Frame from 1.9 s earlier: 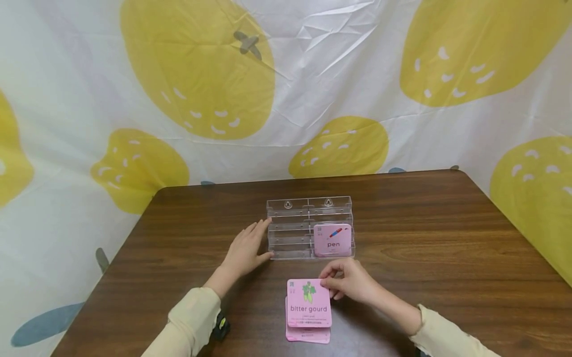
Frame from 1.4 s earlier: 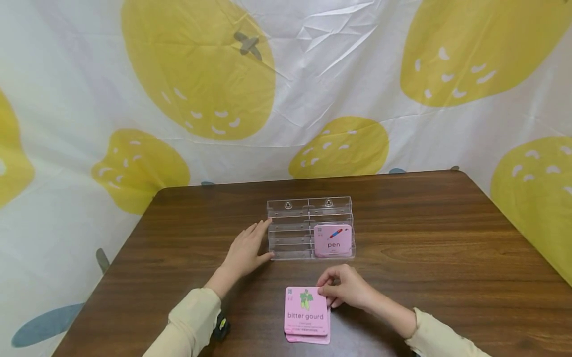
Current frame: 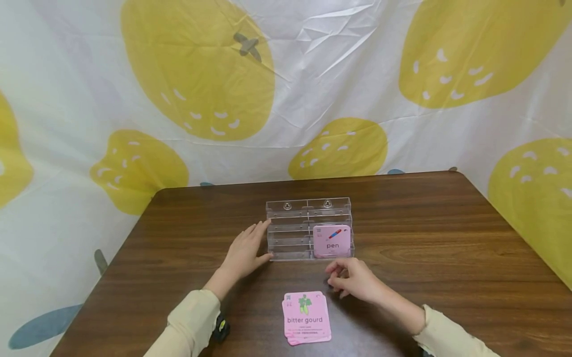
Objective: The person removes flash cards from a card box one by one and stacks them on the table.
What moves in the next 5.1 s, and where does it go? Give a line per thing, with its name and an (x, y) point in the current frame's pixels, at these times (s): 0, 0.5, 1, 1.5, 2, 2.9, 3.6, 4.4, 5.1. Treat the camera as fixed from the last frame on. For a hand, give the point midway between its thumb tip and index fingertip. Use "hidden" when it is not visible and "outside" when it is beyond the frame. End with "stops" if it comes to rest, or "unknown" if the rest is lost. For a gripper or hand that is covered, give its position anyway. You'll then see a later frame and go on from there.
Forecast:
pink pen flash card: (332, 242) (332, 242) (332, 242) (332, 242) (332, 242) (334, 239) (333, 231) (320, 249) (308, 289)
right hand: (328, 272) (338, 255) (346, 240) (347, 227) (343, 227) (345, 222) (345, 215) (332, 230) (320, 263)

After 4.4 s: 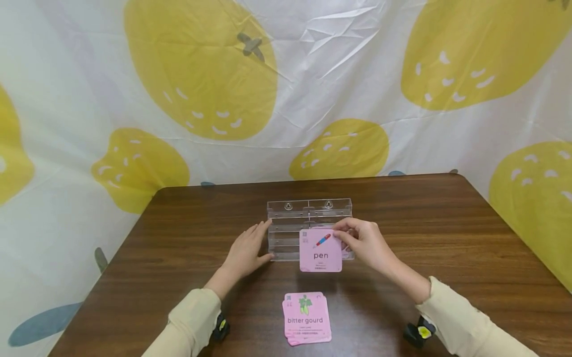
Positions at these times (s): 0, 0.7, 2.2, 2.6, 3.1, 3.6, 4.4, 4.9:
pink pen flash card: (321, 250) (308, 289) (303, 314) (302, 315) stops
right hand: (334, 230) (321, 264) (315, 287) (321, 285) (342, 260) (349, 244) (348, 227) (345, 226)

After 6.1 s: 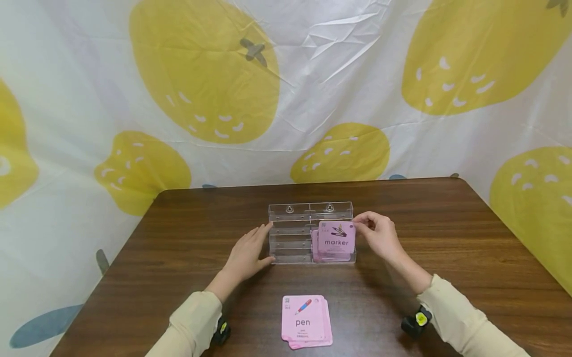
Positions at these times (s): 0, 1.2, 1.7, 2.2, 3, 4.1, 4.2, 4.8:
pink marker flash card: (337, 238) (320, 269) (312, 295) (308, 308) (303, 316) stops
right hand: (353, 221) (339, 247) (329, 271) (325, 281) (320, 288) (323, 290) (324, 290) (335, 270)

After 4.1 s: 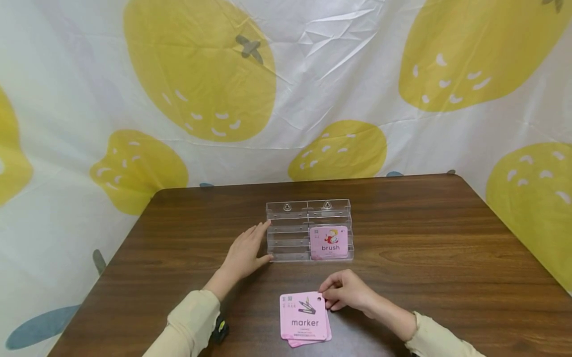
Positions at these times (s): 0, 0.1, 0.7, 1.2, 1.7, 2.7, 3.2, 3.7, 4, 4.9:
right hand: (322, 288) (322, 287) (333, 267) (339, 255) (340, 239) (347, 228) (345, 228) (345, 230) (346, 227) (348, 218)

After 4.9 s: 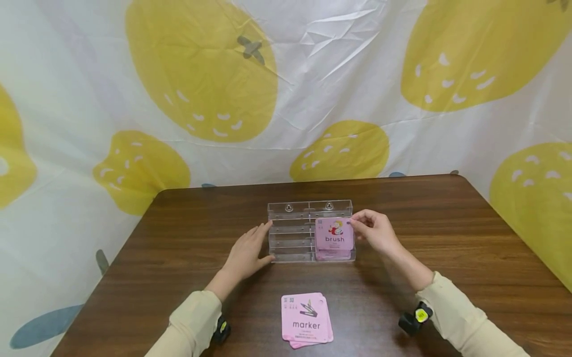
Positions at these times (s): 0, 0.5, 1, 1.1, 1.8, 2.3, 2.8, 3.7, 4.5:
pink brush flash card: (334, 234) (332, 237) (325, 254) (324, 257) (319, 283) (312, 295) (307, 305) (308, 310) (307, 315)
right hand: (350, 219) (349, 221) (343, 235) (342, 238) (335, 260) (328, 270) (322, 278) (322, 284) (327, 282)

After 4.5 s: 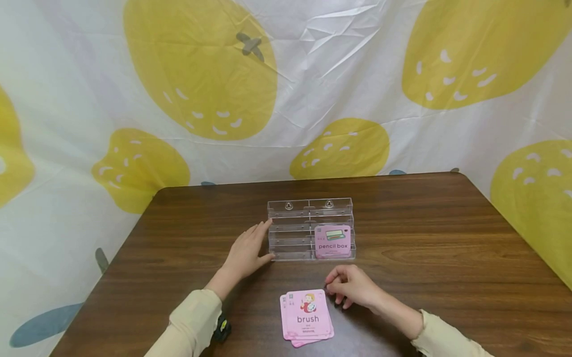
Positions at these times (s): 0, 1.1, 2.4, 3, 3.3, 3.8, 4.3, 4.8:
pink pencil box flash card: (333, 241) (333, 241) (331, 244) (330, 235) (327, 234) (322, 255) (315, 275) (311, 287)
right hand: (327, 280) (345, 245) (346, 228) (347, 225) (346, 226) (341, 240) (334, 254) (330, 265)

